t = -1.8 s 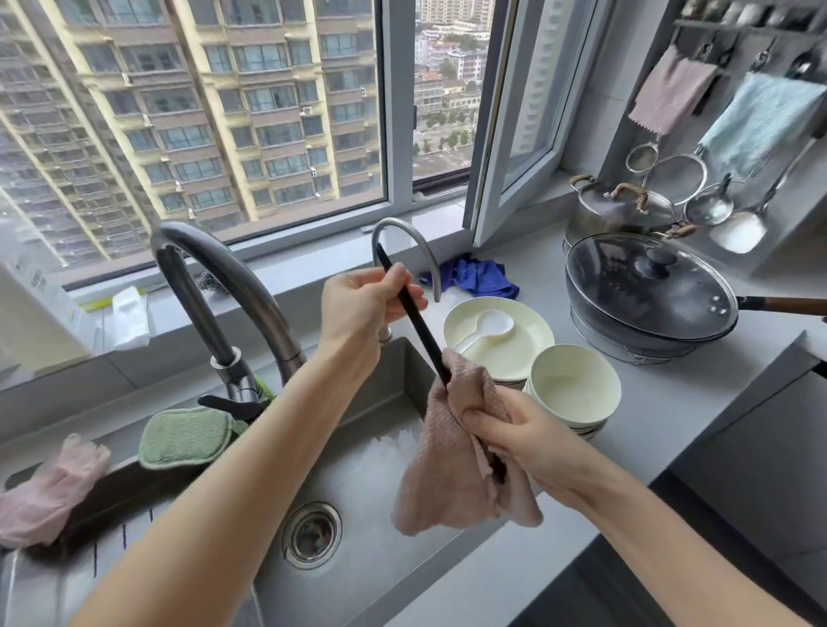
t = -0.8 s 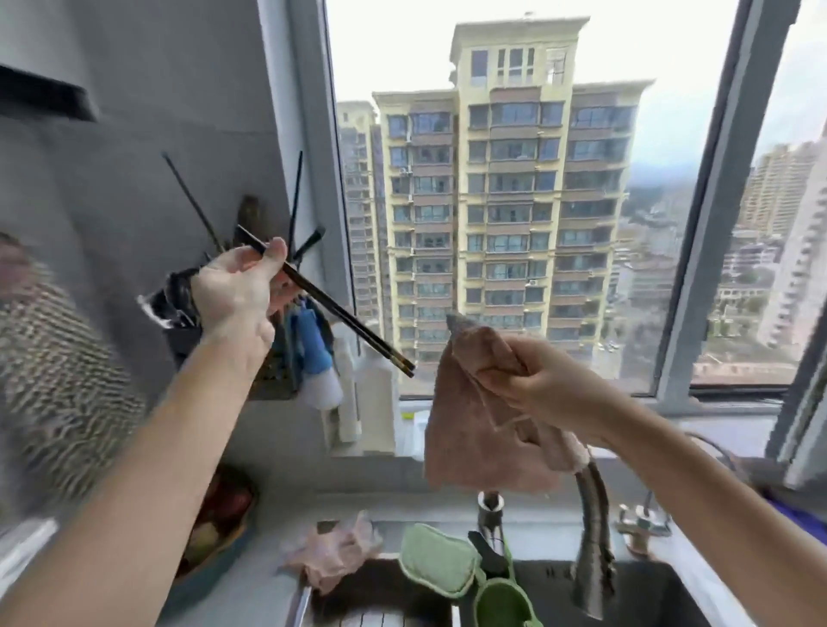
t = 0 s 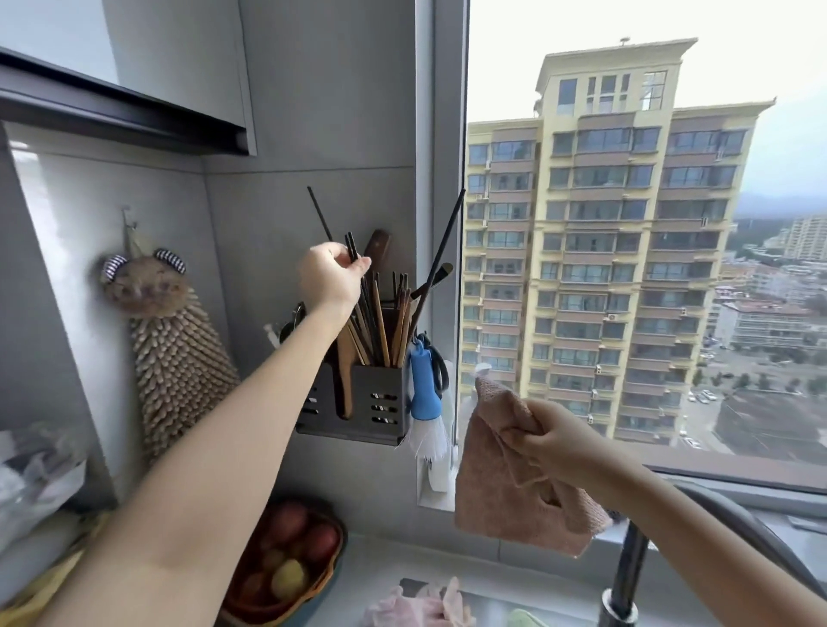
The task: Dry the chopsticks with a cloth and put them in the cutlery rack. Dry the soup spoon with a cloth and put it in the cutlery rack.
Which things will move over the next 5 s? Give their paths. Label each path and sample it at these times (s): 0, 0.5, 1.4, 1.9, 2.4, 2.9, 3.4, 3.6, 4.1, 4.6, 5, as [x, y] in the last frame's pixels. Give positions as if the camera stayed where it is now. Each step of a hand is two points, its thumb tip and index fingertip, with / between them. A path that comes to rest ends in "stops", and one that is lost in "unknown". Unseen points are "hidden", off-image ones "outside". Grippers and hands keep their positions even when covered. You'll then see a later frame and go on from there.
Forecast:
pair of black chopsticks: [364, 304] [375, 321] hidden hidden hidden hidden hidden hidden hidden hidden hidden
dusty pink drying cloth: [514, 476] [533, 519] outside hidden hidden outside outside outside outside outside outside
left hand: [367, 252]/[359, 260] [379, 262]/[360, 270] outside outside outside outside outside outside outside outside outside
right hand: [504, 432]/[495, 433] [521, 471]/[514, 468] outside unknown

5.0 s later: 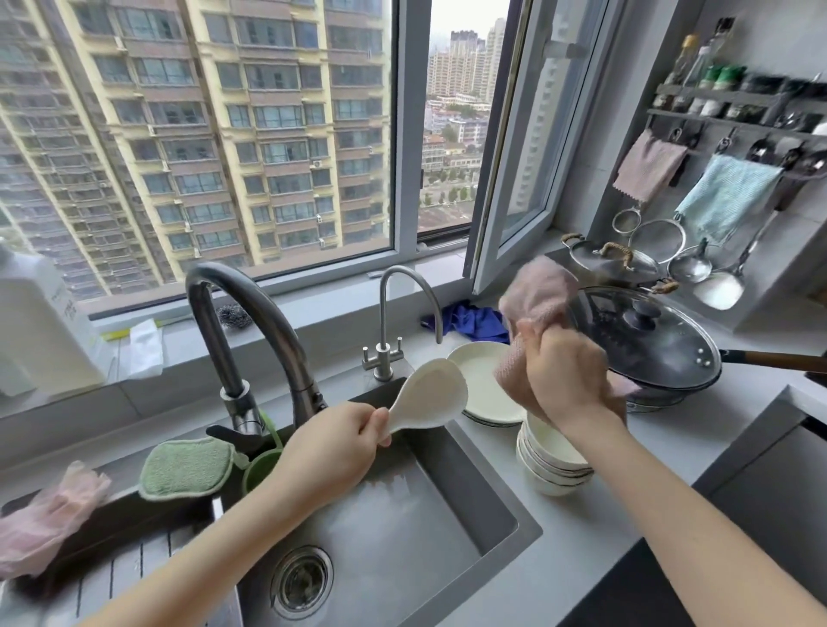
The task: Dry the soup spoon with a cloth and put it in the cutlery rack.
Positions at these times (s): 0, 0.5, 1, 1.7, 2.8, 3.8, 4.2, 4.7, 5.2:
dusty pink drying cloth: [536, 317] [454, 449] [492, 465] [437, 359] [455, 460] [440, 271] [64, 157] outside outside
white soup spoon: [416, 402] [459, 469] [446, 463] [445, 366] [429, 395] [203, 226] outside hidden outside
left hand: [386, 401]/[387, 437] [424, 437]/[405, 443] [416, 434]/[399, 431] [449, 398]/[467, 417] [387, 323]/[391, 331] [121, 242]/[133, 260] outside unknown
right hand: [531, 320]/[545, 342] [426, 437]/[457, 434] [457, 444]/[451, 432] [476, 325]/[453, 358] [425, 427]/[429, 419] [426, 267]/[441, 261] [28, 151]/[69, 155] outside outside

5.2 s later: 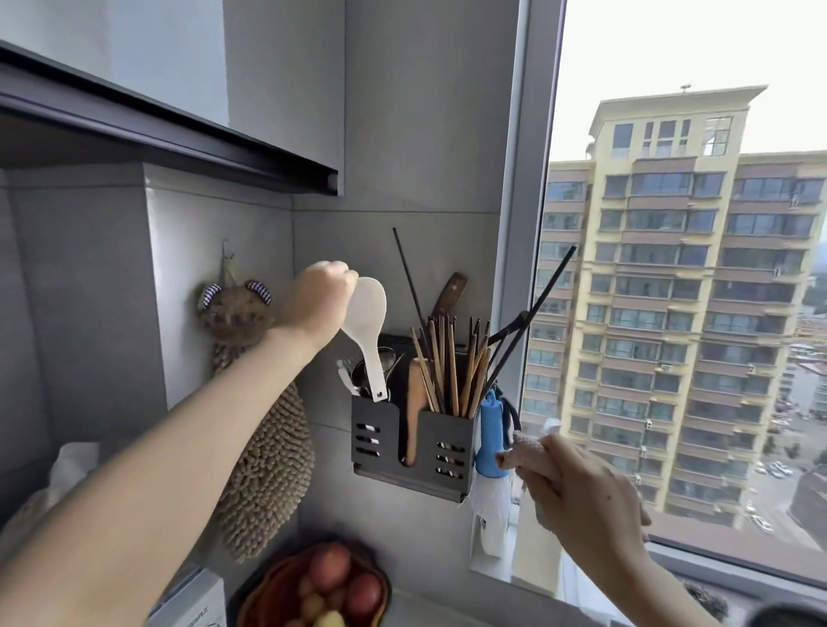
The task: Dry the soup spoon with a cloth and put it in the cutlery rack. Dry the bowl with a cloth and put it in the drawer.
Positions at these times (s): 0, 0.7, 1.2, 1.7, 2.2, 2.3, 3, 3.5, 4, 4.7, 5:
dusty pink drying cloth: [532, 455] [526, 470] outside hidden hidden hidden hidden hidden hidden hidden outside
white soup spoon: [367, 330] [376, 364] [421, 407] hidden hidden hidden hidden hidden hidden hidden hidden
left hand: [320, 316]/[332, 309] [358, 334]/[362, 347] [628, 452]/[619, 412] unknown
right hand: [524, 472]/[552, 475] [515, 471]/[539, 477] outside unknown

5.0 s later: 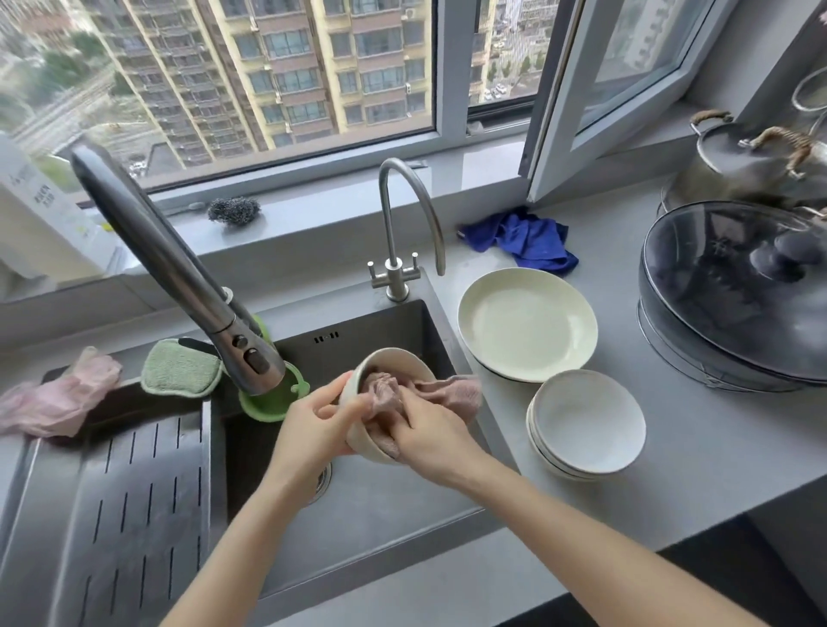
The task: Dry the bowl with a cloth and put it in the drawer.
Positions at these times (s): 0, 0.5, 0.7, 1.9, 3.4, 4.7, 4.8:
dusty pink drying cloth: [407, 401] [411, 426] [426, 429] [455, 397] [471, 371] [426, 354] [429, 379]
cream bowl: [390, 405] [397, 446] [404, 450] [436, 425] [452, 379] [436, 371] [440, 387]
left hand: [376, 400]/[386, 370] [376, 425]/[400, 414] [382, 421]/[397, 432] [414, 396]/[457, 365] [443, 342]/[447, 314] [406, 308]/[442, 330] [413, 318]/[455, 349]
right hand: [383, 403]/[375, 391] [411, 461]/[387, 446] [404, 473]/[413, 473] [439, 359]/[450, 325] [472, 348]/[486, 345] [448, 373]/[429, 371] [452, 398]/[415, 387]

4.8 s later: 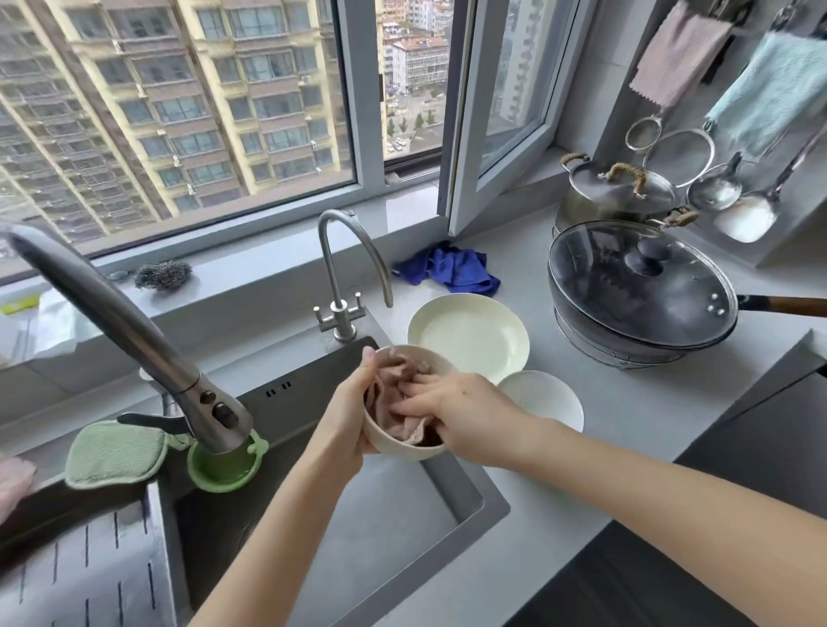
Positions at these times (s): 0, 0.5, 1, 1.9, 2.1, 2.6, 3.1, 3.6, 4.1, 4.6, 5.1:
dusty pink drying cloth: [398, 401] [399, 441] [419, 433] [478, 350] [480, 382] [503, 413] [811, 420] outside hidden hidden hidden
cream bowl: [412, 402] [415, 422] [432, 414] [447, 394] [450, 405] [471, 378] [729, 450] outside outside outside hidden
left hand: [374, 348]/[416, 369] [394, 351]/[424, 372] [413, 349]/[410, 390] [427, 328]/[449, 339] [440, 340]/[454, 343] [456, 377]/[439, 335] [620, 438]/[619, 429] outside outside outside outside
right hand: [421, 414]/[386, 411] [408, 457]/[399, 436] [418, 447]/[420, 454] [450, 367]/[479, 298] [448, 374]/[454, 308] [483, 397]/[500, 398] [807, 366]/[722, 355] outside unknown

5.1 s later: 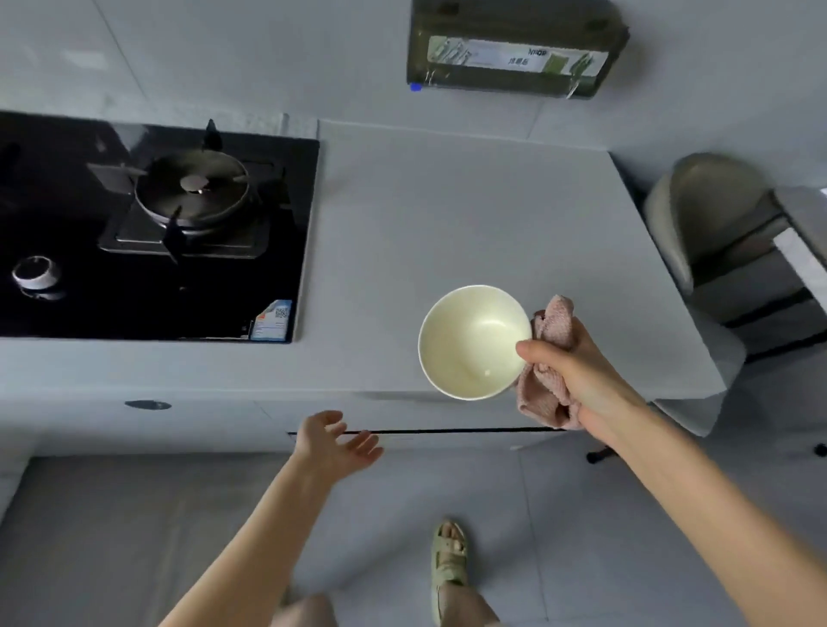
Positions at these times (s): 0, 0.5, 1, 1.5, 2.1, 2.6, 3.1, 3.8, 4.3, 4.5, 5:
dusty pink drying cloth: [548, 368] [567, 364] [601, 435] [486, 513] [434, 532] [402, 571] outside hidden hidden hidden hidden
cream bowl: [474, 343] [511, 362] [546, 436] [470, 527] [427, 553] [429, 624] hidden hidden hidden hidden hidden
grey drawer with wire dish rack: [433, 416] [463, 415] [454, 462] [455, 485] [455, 485] [455, 485] [455, 485] hidden hidden hidden hidden
left hand: [348, 421]/[357, 421] [401, 411]/[386, 397] [393, 511]/[398, 502] outside outside outside outside unknown
right hand: [512, 343]/[529, 325] [531, 357]/[540, 331] [564, 424]/[582, 388] [465, 515]/[494, 488] [421, 533]/[448, 506] [368, 549]/[396, 530] outside unknown

